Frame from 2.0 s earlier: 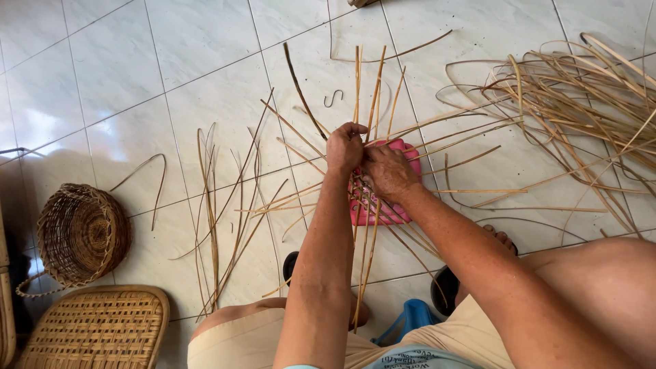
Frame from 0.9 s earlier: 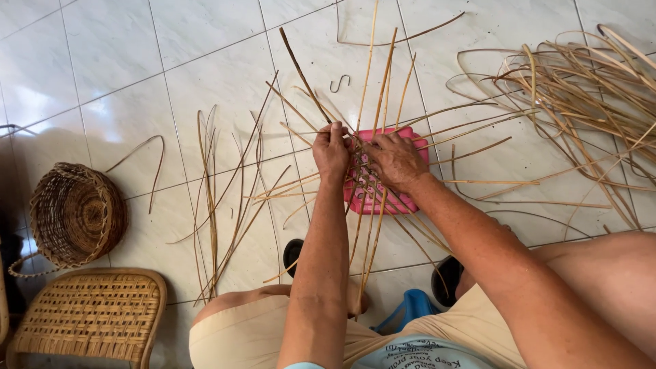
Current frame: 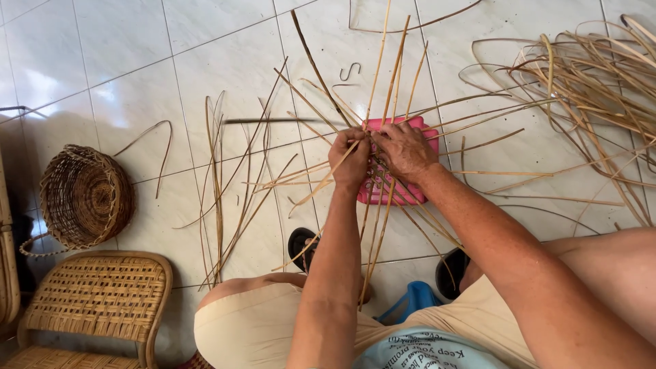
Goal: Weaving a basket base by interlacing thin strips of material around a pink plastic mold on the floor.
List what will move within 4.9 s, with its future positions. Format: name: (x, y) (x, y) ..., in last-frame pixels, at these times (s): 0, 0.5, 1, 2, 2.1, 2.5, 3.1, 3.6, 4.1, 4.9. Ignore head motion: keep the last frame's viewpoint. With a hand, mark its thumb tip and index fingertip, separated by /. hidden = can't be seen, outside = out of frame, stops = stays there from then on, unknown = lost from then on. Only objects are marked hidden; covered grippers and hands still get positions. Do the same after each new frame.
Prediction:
woven rattan basket base: (378, 164) (378, 163) (380, 161) (380, 161) (380, 162) (382, 163) (382, 161) (383, 161) (382, 163) (386, 152)
left hand: (370, 137)/(365, 137) (370, 127)/(365, 125) (371, 127)/(363, 131) (366, 144)/(372, 135) (367, 144)/(371, 136) (365, 135)/(369, 133) (371, 135)/(371, 136) (375, 147)/(371, 140) (378, 160)/(371, 147) (372, 147)/(371, 133)
right hand: (383, 156)/(373, 137) (382, 156)/(377, 140) (384, 151)/(377, 134) (385, 155)/(378, 132) (386, 154)/(379, 132) (387, 152)/(382, 136) (389, 151)/(381, 131) (389, 150)/(384, 120) (387, 119)/(377, 113) (368, 103)/(371, 100)

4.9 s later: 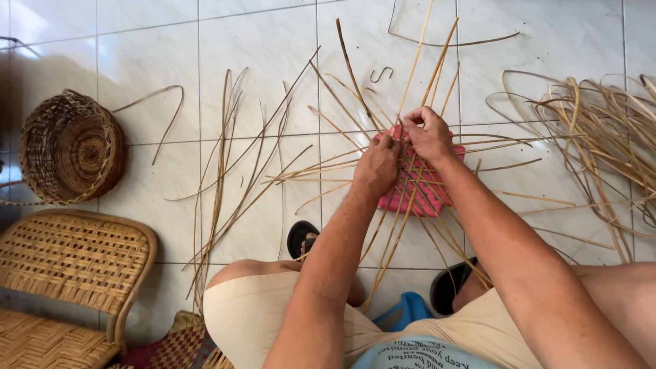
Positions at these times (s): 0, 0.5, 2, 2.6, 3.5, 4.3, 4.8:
left hand: (398, 164)/(398, 150) (397, 168)/(397, 153) (391, 157)/(394, 141) (391, 165)/(398, 146) (385, 168)/(376, 166) (401, 137)/(404, 129) (399, 134)/(391, 128)
right hand: (403, 122)/(406, 119) (386, 133)/(389, 118) (410, 158)/(404, 141) (408, 167)/(405, 147) (407, 167)/(404, 150) stops

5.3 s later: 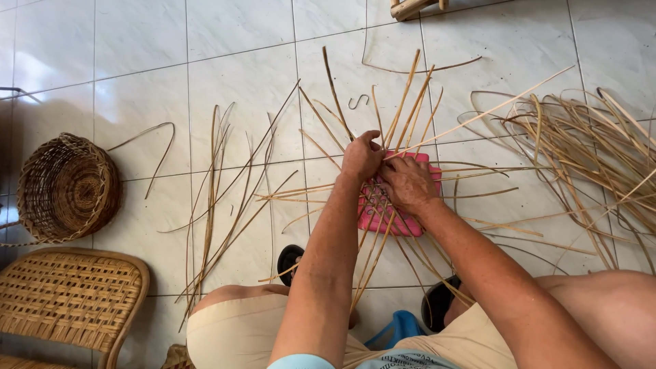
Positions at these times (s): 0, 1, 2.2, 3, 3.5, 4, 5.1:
left hand: (382, 156)/(378, 137) (383, 167)/(350, 157) (370, 182)/(371, 170) (371, 169)/(368, 171) (372, 171)/(368, 171) (373, 169)/(368, 169) (374, 186)/(369, 162)
right hand: (383, 187)/(382, 174) (384, 184)/(381, 171) (385, 187)/(378, 168) (385, 186)/(380, 169) (383, 156)/(380, 153) (360, 158)/(365, 149) (384, 180)/(377, 157)

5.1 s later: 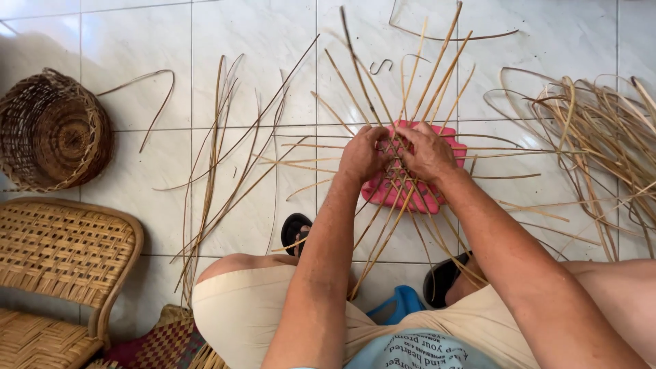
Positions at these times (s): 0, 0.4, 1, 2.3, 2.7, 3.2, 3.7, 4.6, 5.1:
woven rattan basket base: (397, 169) (396, 167) (394, 165) (391, 103) (409, 107) (405, 146) (402, 137) (400, 154) (400, 156)
left hand: (389, 160)/(387, 135) (389, 160)/(384, 140) (387, 165)/(380, 155) (338, 143)/(328, 111) (406, 170)/(396, 130) (399, 194)/(399, 186) (397, 174)/(400, 157) (386, 153)/(391, 136) (383, 152)/(382, 134)
right hand: (401, 155)/(396, 130) (399, 154)/(393, 132) (396, 159)/(391, 142) (448, 112)/(448, 104) (431, 160)/(433, 164) (427, 142)/(435, 124) (422, 152)/(417, 124) (411, 159)/(404, 130) (410, 158)/(404, 132)

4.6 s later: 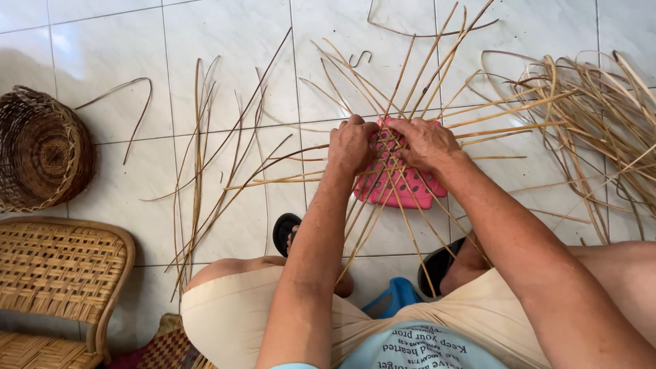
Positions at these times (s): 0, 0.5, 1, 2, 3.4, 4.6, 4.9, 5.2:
woven rattan basket base: (387, 151) (388, 153) (385, 152) (385, 149) (390, 128) (385, 157) (394, 146) (397, 153)
long thin brown rattan strip: (234, 128) (234, 128) (234, 128) (234, 128) (218, 155) (361, 119) (380, 121) (381, 123)
left hand: (373, 150)/(377, 132) (370, 149)/(368, 131) (374, 155)/(365, 134) (369, 154)/(366, 127) (216, 186)/(219, 180) (297, 126)/(314, 122) (329, 128)/(335, 128) (320, 132)/(322, 132)
right hand: (399, 155)/(390, 125) (398, 154)/(390, 128) (398, 156)/(391, 132) (398, 155)/(395, 129) (397, 149)/(394, 121) (392, 126)/(384, 102) (431, 109)/(425, 107) (432, 113)/(429, 112)

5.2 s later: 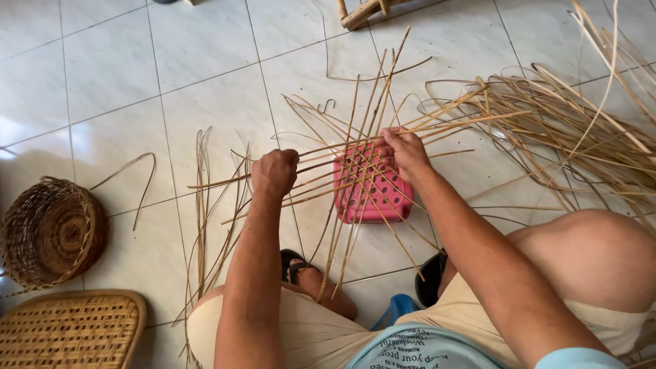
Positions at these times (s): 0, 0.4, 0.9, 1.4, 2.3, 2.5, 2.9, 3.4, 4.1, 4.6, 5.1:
long thin brown rattan strip: (343, 146) (356, 148) (359, 148) (366, 153) (364, 155) (362, 155) (364, 158) (369, 159) hidden hidden hidden
left hand: (293, 161)/(296, 161) (329, 159)/(330, 153) (354, 178)/(344, 170) (372, 209)/(370, 174) (344, 133)/(347, 134) (344, 136)/(353, 138) (343, 148)/(348, 143) (354, 162)/(357, 158) (353, 161)/(356, 157) (351, 156)/(353, 152) (344, 148)/(344, 145)
right hand: (385, 130)/(384, 131) (379, 133)/(377, 135) (365, 182)/(366, 159) (374, 181)/(367, 161) (369, 191)/(367, 164) (368, 192)/(366, 165) (371, 192)/(368, 168) (375, 179)/(371, 167) (377, 143)/(380, 136) (377, 134)/(381, 138) (388, 128)/(375, 142)

